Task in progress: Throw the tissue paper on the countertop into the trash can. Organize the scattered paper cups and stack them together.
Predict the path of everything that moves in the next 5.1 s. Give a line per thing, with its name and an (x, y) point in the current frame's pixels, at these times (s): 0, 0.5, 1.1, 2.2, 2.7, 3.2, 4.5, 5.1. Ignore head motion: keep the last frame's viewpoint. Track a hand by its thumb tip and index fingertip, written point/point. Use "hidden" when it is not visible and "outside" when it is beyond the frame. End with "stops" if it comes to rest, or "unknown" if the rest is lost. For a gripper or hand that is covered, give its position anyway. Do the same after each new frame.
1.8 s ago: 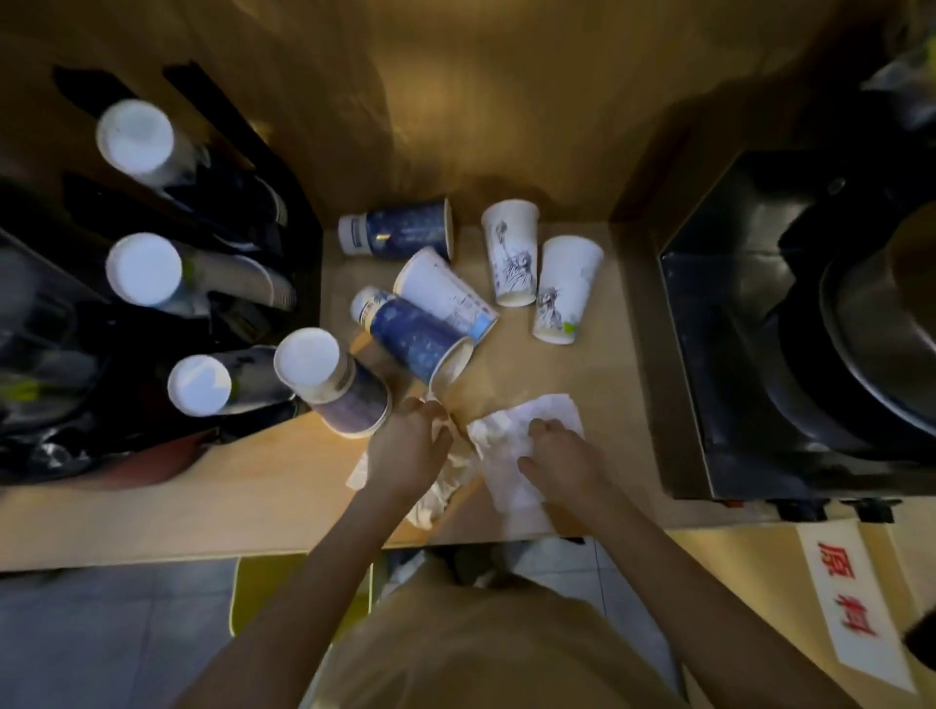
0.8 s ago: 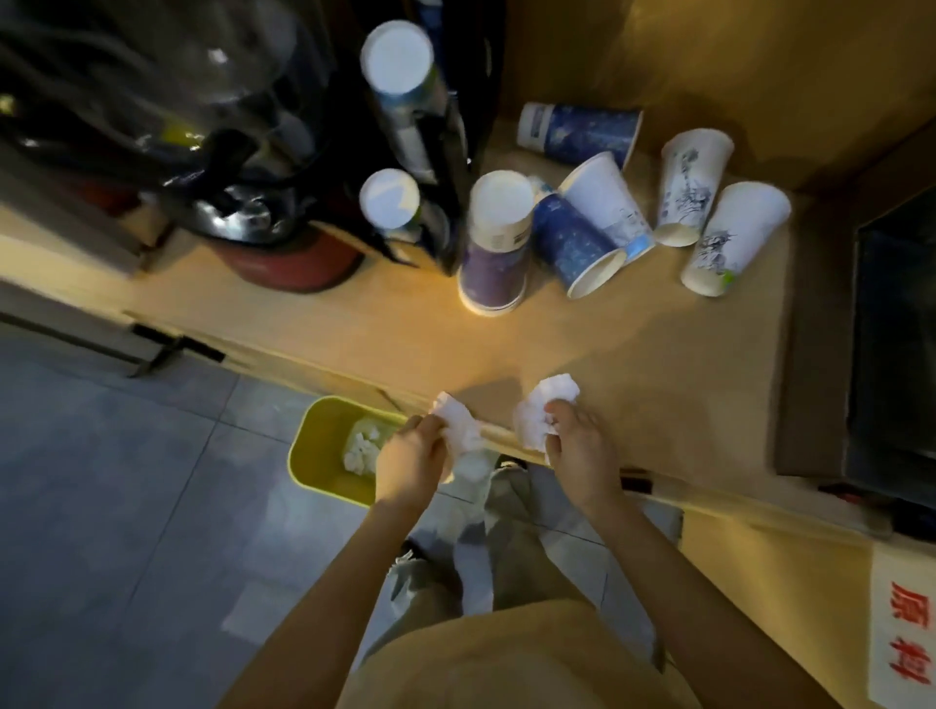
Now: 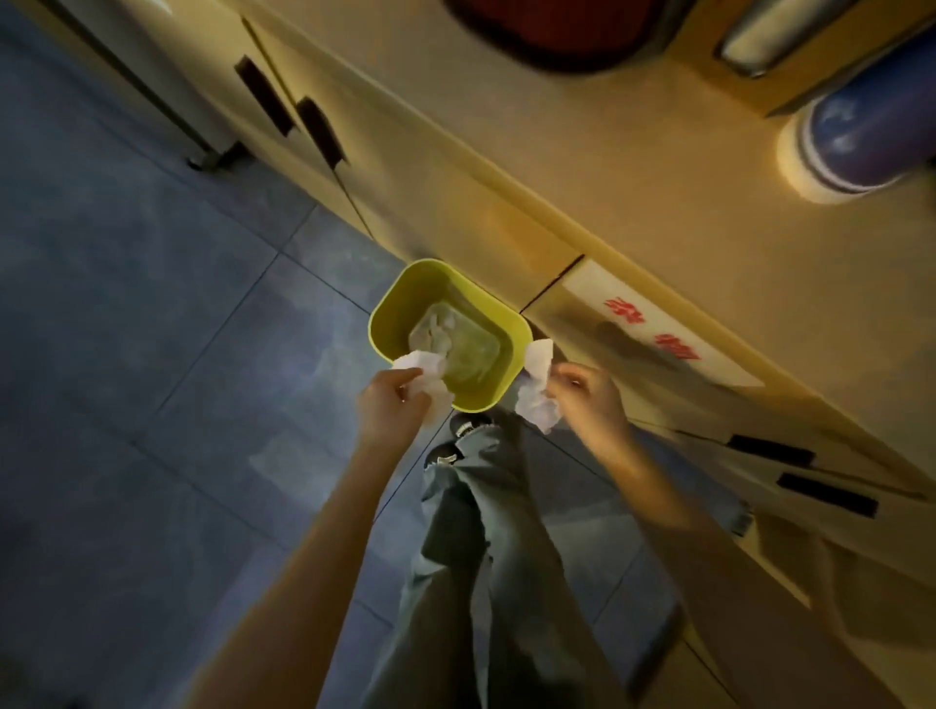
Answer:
crumpled white tissue: (426, 376) (451, 359) (450, 363) hidden hidden hidden hidden hidden
white tissue sheet: (537, 389) (483, 357) (476, 353) hidden hidden hidden hidden hidden
left hand: (419, 391)/(417, 368) (442, 364)/(447, 353) (477, 387)/(471, 369) (715, 243)/(680, 262) outside outside outside outside
right hand: (548, 385)/(546, 403) (498, 361)/(495, 368) (488, 354)/(490, 356) (911, 243)/(879, 242) outside outside outside outside

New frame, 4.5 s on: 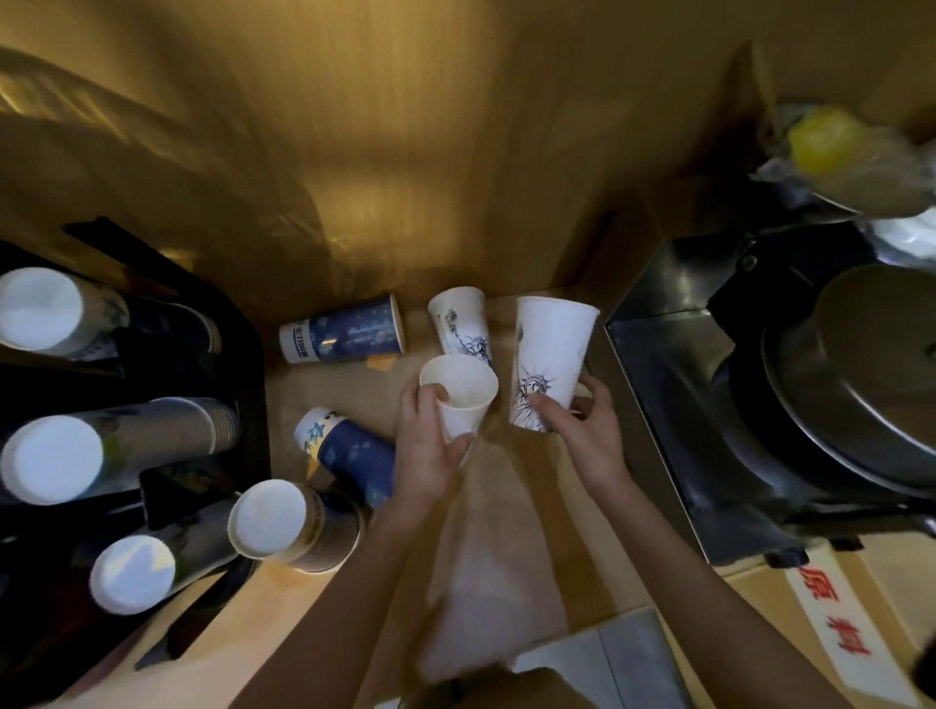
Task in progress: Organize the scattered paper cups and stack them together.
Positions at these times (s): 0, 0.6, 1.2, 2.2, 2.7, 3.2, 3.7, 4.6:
white paper cup with light blue print: (459, 398) (459, 432) (472, 451) (443, 395) (446, 390) (444, 389) (434, 400) (529, 409)
white paper cup with statue drawing and green patch: (550, 361) (506, 403) (479, 418) (440, 366) (444, 361) (443, 365) hidden hidden
white paper cup with statue drawing: (462, 323) (462, 323) (462, 323) (462, 328) (470, 323) (468, 258) (441, 356) (524, 373)
left hand: (471, 434)/(445, 394) (489, 458)/(447, 391) (507, 459)/(445, 397) (469, 397)/(408, 349) (477, 389)/(417, 342) (468, 401)/(413, 354) (465, 396)/(413, 349) (557, 417)/(500, 357)
right hand: (531, 398)/(572, 372) (464, 466)/(491, 402) (473, 461)/(504, 380) (466, 325)/(484, 323) (460, 342)/(484, 322) (456, 296)/(488, 236) (438, 397)/(465, 329) (566, 366)/(547, 341)

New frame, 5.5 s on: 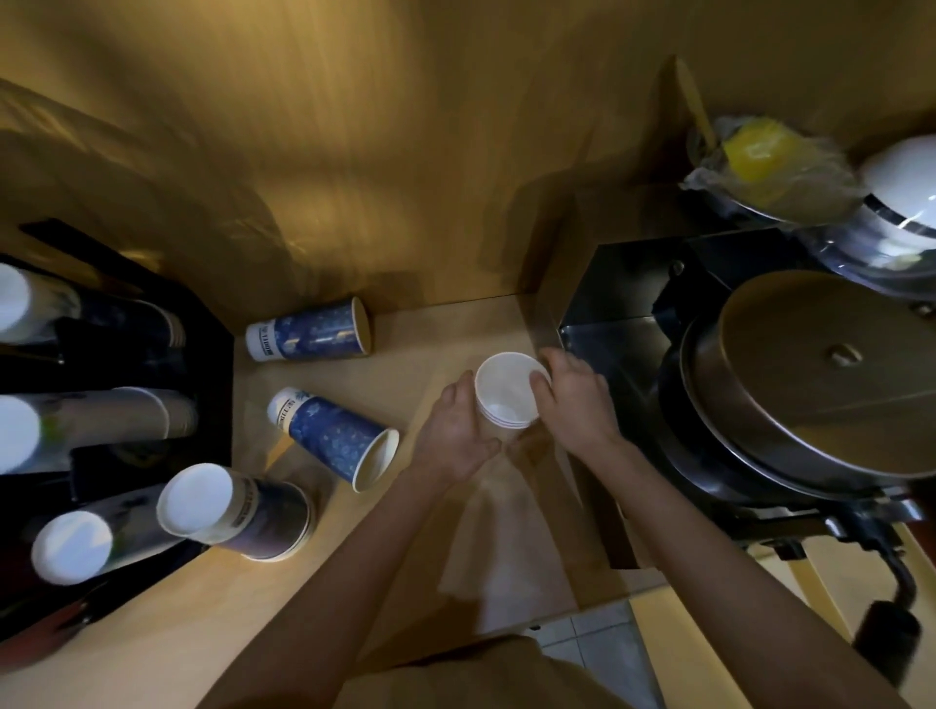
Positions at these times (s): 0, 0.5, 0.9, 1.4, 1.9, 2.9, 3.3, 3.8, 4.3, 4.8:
white paper cup with statue drawing: (510, 387) (536, 378) stops
blue paper cup: (333, 436) (313, 414) (329, 422) (337, 426) (338, 421) (418, 435) (409, 438) (422, 432) stops
blue paper cup: (310, 332) (310, 332) (310, 332) (312, 330) (354, 310) (400, 374) (413, 402) (425, 397) (415, 401) (421, 405)
left hand: (505, 442)/(472, 374) (351, 433)/(368, 399) (359, 457)/(375, 390) (377, 461)/(388, 404) (385, 460)/(390, 400) (448, 449)/(396, 393) (446, 454)/(400, 398) (458, 442)/(406, 391) (444, 453)/(375, 382) (298, 550)/(303, 553)
right hand: (536, 369)/(540, 352) (404, 333)/(394, 337) (353, 329)/(371, 357) (333, 312)/(344, 333) (373, 288)/(395, 301) (392, 413)/(423, 309) (404, 434)/(438, 359) (419, 423)/(447, 352) (406, 378)/(432, 349) (213, 506)/(173, 441)

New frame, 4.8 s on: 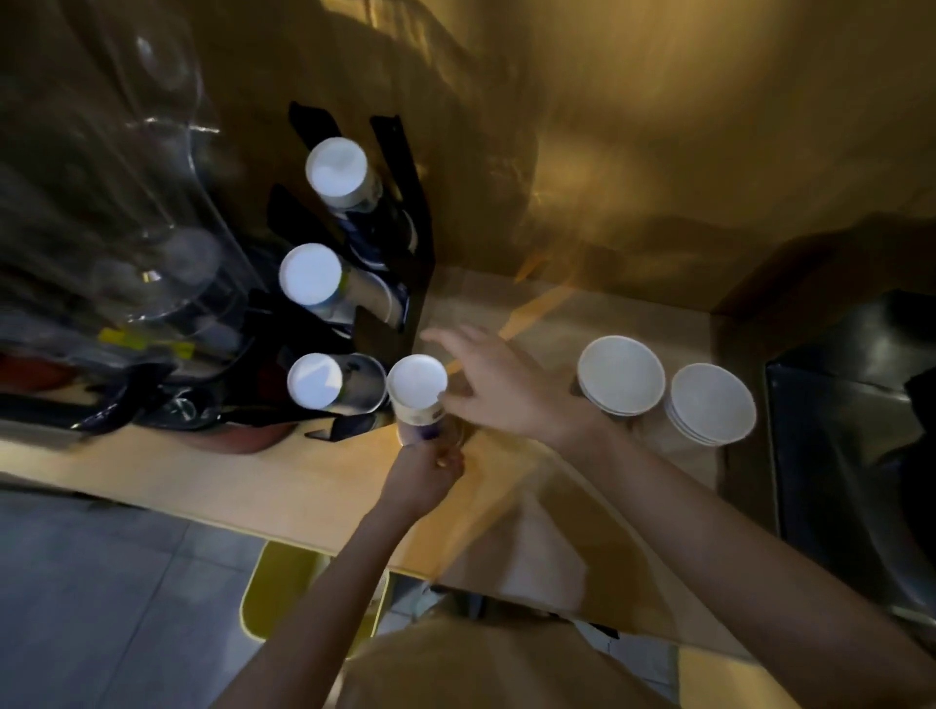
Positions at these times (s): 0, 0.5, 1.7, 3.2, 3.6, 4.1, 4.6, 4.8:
blue paper cup: (420, 401) (431, 404) (609, 326) (667, 347) (634, 372) (642, 371) (652, 369) (656, 368)
blue paper cup: hidden hidden hidden (513, 301) (552, 323) (612, 361) (692, 353) (753, 301)
nested pair of white printed paper cups: hidden hidden (515, 297) (473, 377) (475, 347) (551, 338) (558, 338) (516, 295)
left hand: (455, 459)/(455, 464) (426, 460)/(401, 410) (578, 311)/(539, 229) (459, 317)/(494, 329) (499, 316)/(468, 299) (597, 352)/(558, 276) (542, 317)/(517, 280) (447, 286)/(477, 269)
right hand: (436, 392)/(422, 326) (421, 407)/(414, 345) (654, 317)/(694, 275) (622, 385)/(705, 318) (604, 413)/(670, 336) (594, 402)/(626, 316) (662, 394)/(697, 313) (691, 365)/(813, 268)

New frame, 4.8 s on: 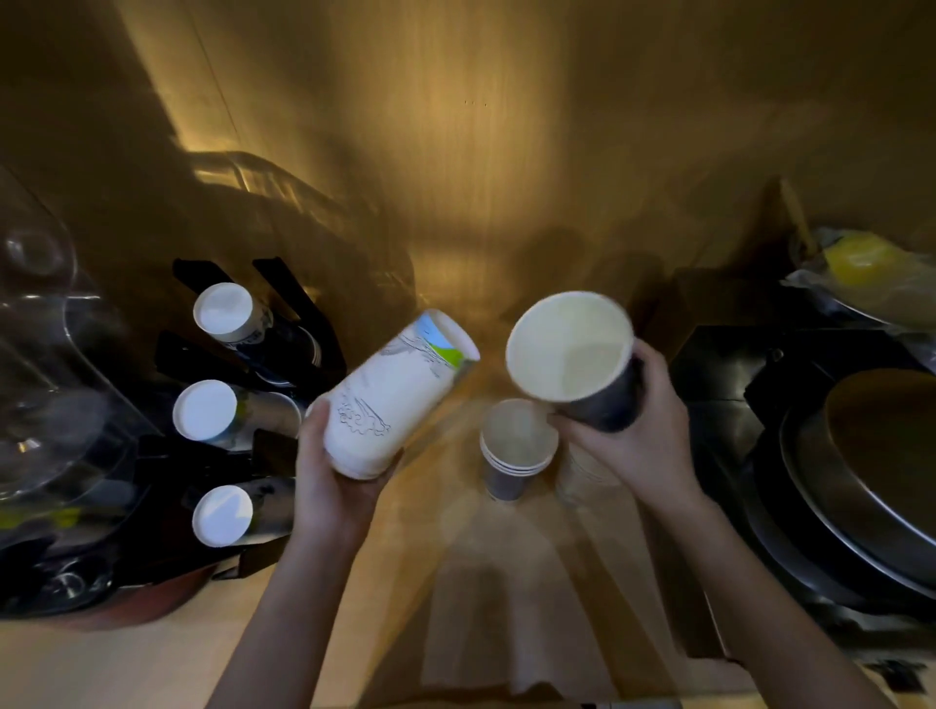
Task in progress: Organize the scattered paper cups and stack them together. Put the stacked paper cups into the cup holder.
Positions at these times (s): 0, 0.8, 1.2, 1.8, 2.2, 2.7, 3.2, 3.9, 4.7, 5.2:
white paper cup with light blue print: (582, 477) (582, 477) (582, 477) (582, 477) (582, 477) (582, 477) hidden hidden (563, 399) (276, 391)
blue paper cup: (578, 363) (531, 410) (531, 437) (525, 434) (522, 432) stops
nested pair of white printed paper cups: (398, 393) (407, 410) (439, 419) (520, 419) (580, 432) (670, 404) (638, 434) (612, 453) (514, 398) (175, 492)
left hand: (330, 400)/(359, 378) (346, 412)/(367, 397) (395, 417)/(373, 392) (430, 370)/(419, 349) (564, 391)/(531, 351) (712, 418)/(705, 352) (660, 480)/(648, 396) (621, 499)/(619, 408) (562, 456)/(503, 325) (256, 494)/(175, 434)
right hand: (545, 424)/(604, 331) (502, 463)/(543, 396) (510, 490)/(551, 394) (565, 486)/(583, 404) (582, 493)/(611, 415) (600, 449)/(631, 393) (599, 470)/(627, 419) (622, 507)/(610, 497) (567, 382)/(490, 412) (239, 453)/(267, 391)

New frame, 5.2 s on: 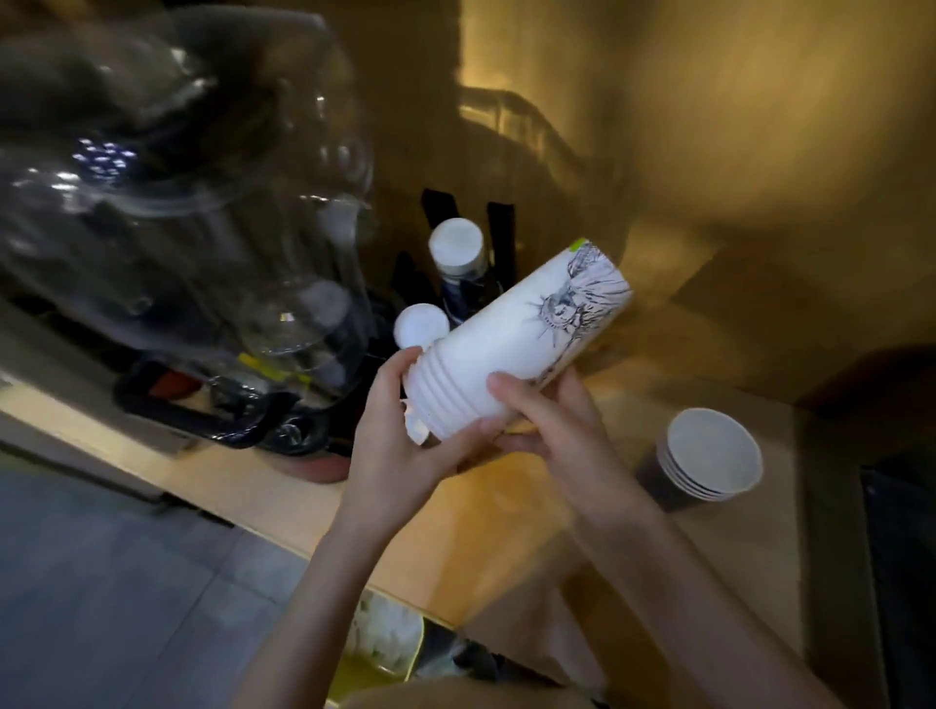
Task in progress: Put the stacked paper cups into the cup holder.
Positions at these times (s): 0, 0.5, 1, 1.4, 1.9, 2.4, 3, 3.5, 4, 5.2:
white paper cup with light blue print: (526, 336) (403, 411) (408, 428) (422, 422) (426, 423) (415, 425) stops
blue paper cup: (661, 479) (661, 479) (661, 479) (661, 479) (661, 479) (661, 479) (697, 450) (732, 420) (647, 286) (455, 227)
blue paper cup: (712, 452) (712, 452) (712, 452) (712, 452) (712, 452) (714, 456) (717, 460) (689, 399) (571, 346) hidden
left hand: (505, 427)/(434, 347) (346, 424)/(367, 410) (399, 442)/(383, 383) (409, 435)/(402, 376) (425, 442)/(400, 400) (595, 422)/(588, 414) (729, 516)/(720, 399) (751, 446)/(678, 341) (633, 378)/(552, 287) (473, 208)/(443, 150)
right hand: (492, 384)/(507, 333) (363, 462)/(405, 372) (386, 463)/(423, 394) (395, 455)/(420, 398) (413, 461)/(419, 409) (700, 416)/(696, 417) (704, 545)/(726, 492) (724, 437)/(666, 439) (618, 327)/(572, 320) (478, 268)/(480, 246)

